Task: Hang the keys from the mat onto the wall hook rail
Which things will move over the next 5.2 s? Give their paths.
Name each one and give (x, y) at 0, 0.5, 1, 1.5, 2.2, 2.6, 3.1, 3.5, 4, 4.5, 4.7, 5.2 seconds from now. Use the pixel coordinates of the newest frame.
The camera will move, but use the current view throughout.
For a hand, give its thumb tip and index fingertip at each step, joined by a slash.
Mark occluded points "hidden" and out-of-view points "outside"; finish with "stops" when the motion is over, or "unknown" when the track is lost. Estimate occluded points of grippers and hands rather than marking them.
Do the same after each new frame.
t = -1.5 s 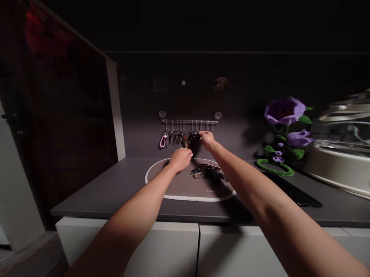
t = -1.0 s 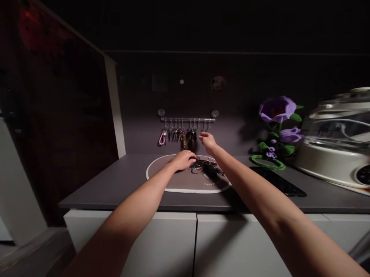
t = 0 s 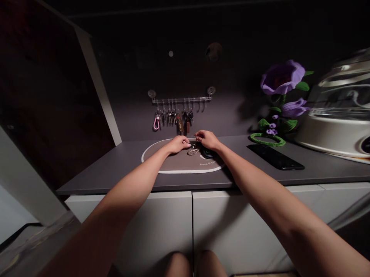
small set of silver and black keys: (194, 145) (191, 141) (188, 136) (184, 129) (187, 130) (188, 129) (194, 131) (198, 130) (198, 122) (196, 115) stops
left hand: (191, 145)/(190, 145) (188, 138)/(187, 139) (186, 132)/(184, 133) (180, 126)/(180, 126) (184, 127)/(184, 127) (184, 127)/(183, 127) (190, 132)/(190, 134) stops
right hand: (197, 138)/(194, 136) (196, 138)/(193, 136) (195, 136)/(192, 135) (193, 131)/(191, 129) (191, 133)/(191, 133) (193, 130)/(194, 130) (197, 125)/(197, 127) (199, 123)/(199, 125) (198, 114)/(199, 119) (198, 105)/(199, 109) (197, 104)/(199, 106) (197, 107)/(199, 108)

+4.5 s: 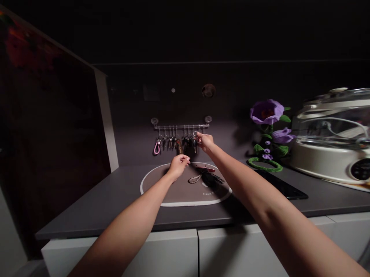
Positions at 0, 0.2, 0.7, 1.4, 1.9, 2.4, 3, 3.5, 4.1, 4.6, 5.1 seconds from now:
key bunch with black car fob and cord loop: (207, 178) (207, 178) (207, 178) (207, 178) (207, 178) (209, 181) (201, 175) (198, 173) (195, 166) (195, 164) (197, 164)
left hand: (191, 158)/(190, 160) (191, 158)/(190, 160) (191, 158)/(190, 160) (193, 161)/(192, 162) (202, 171)/(203, 170) (210, 179)/(212, 177) (201, 181)/(196, 176) (193, 176)/(190, 170) (191, 160)/(190, 158) (188, 154)/(189, 155) (187, 153)/(189, 154)
right hand: (196, 132)/(198, 136) (195, 131)/(197, 133) (195, 134)/(197, 135) (197, 138)/(197, 136) (205, 153)/(205, 151) (211, 164)/(211, 163) (208, 165)/(208, 164) (203, 169)/(201, 169) (201, 165)/(200, 164) (201, 163)/(199, 162) (204, 158)/(203, 159)

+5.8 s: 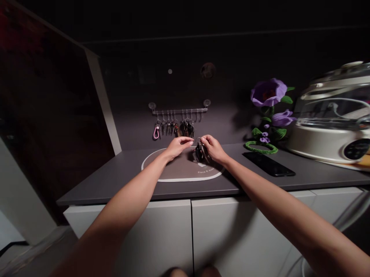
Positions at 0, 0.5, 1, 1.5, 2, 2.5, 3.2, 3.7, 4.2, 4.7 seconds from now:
key bunch with black car fob and cord loop: (200, 152) (197, 153) (197, 147) (200, 126) (198, 126) (198, 129) stops
left hand: (194, 143)/(194, 140) (196, 142)/(195, 143) (193, 138)/(192, 137) (190, 140)/(191, 143) (189, 140)/(190, 144) (189, 141)/(190, 145) (189, 144)/(190, 146) (186, 148)/(187, 149) stops
right hand: (201, 138)/(201, 142) (198, 141)/(198, 142) (197, 134)/(198, 137) (201, 114)/(202, 119) (200, 116)/(201, 119) (200, 117)/(201, 122) (203, 126)/(204, 124) (195, 149)/(195, 149) stops

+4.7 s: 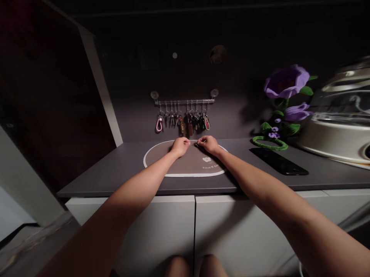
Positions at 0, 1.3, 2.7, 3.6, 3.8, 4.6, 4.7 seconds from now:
keys with pink loop strap: (159, 124) (159, 124) (159, 124) (159, 124) (159, 124) (166, 124) (170, 123)
key with red tag: (198, 145) (209, 122) (212, 119) (211, 117) (211, 117) (207, 118) (204, 117)
left hand: (189, 143)/(191, 144) (194, 141)/(195, 143) (196, 140)/(188, 130) (180, 172)/(166, 137) (177, 159)/(160, 132) (168, 113)/(167, 116) (171, 112)/(173, 114)
right hand: (198, 143)/(198, 143) (210, 118)/(211, 120) (213, 122)/(213, 119) (203, 165)/(215, 132) (204, 153)/(211, 128) (206, 110)/(204, 114) (205, 108)/(201, 114)

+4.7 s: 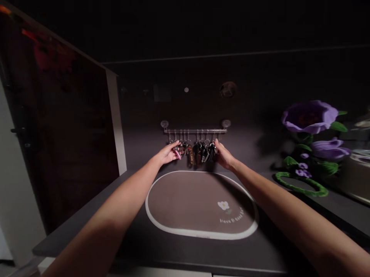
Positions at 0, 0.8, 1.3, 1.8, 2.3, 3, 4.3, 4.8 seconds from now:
keys with pink loop strap: (177, 152) (184, 143) (186, 130) (178, 171) (170, 178) hidden (158, 192) (158, 192)
keys with brown leather fob: (198, 155) (198, 147) (199, 135) (190, 179) (189, 194) (189, 194) hidden hidden
key bunch with black car fob and cord loop: (210, 152) (205, 147) (204, 132) (197, 173) (196, 189) stops
key with red tag: (216, 149) hidden hidden hidden (215, 184) hidden (222, 191) (222, 191)
keys with bronze pendant: (191, 156) (194, 152) (195, 137) (187, 185) (177, 200) stops
bunch of small metal keys: (183, 148) hidden hidden (179, 178) (143, 194) stops
left hand: (179, 142)/(181, 144) (177, 138)/(188, 138) (183, 129)/(189, 125) (175, 165)/(181, 165) (171, 180)/(171, 179) (159, 174)/(155, 204) (172, 178)/(174, 177) (170, 183)/(173, 185)
right hand: (216, 140)/(212, 145) (215, 137)/(214, 140) (214, 127)/(212, 127) (197, 163)/(196, 167) (221, 183)/(216, 180) (225, 176)/(230, 210) (178, 171)/(177, 171) (176, 178)/(175, 178)

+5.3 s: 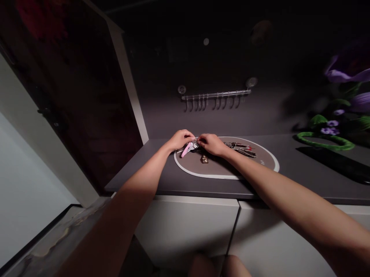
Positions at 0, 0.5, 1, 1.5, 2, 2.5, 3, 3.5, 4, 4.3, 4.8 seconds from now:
keys with pink loop strap: (188, 149) (189, 143) (191, 142) (193, 138) (186, 115) (182, 114) (182, 118) stops
left hand: (195, 138)/(195, 140) (193, 126)/(193, 128) (193, 124)/(192, 126) (189, 122)/(192, 127) (178, 128)/(179, 132) (176, 127)/(177, 131) (174, 127)/(175, 130) (178, 127)/(179, 131) (188, 139)/(190, 139) (187, 144)/(188, 145) (188, 144)/(189, 145)
right hand: (199, 143)/(197, 143) (196, 136)/(196, 136) (196, 131)/(197, 132) (196, 126)/(198, 127) (192, 109)/(192, 107) (189, 108)/(188, 107) (188, 112)/(188, 111) (189, 114)/(190, 112) (194, 131)/(193, 130) (195, 143)/(193, 144) (194, 146)/(192, 146)

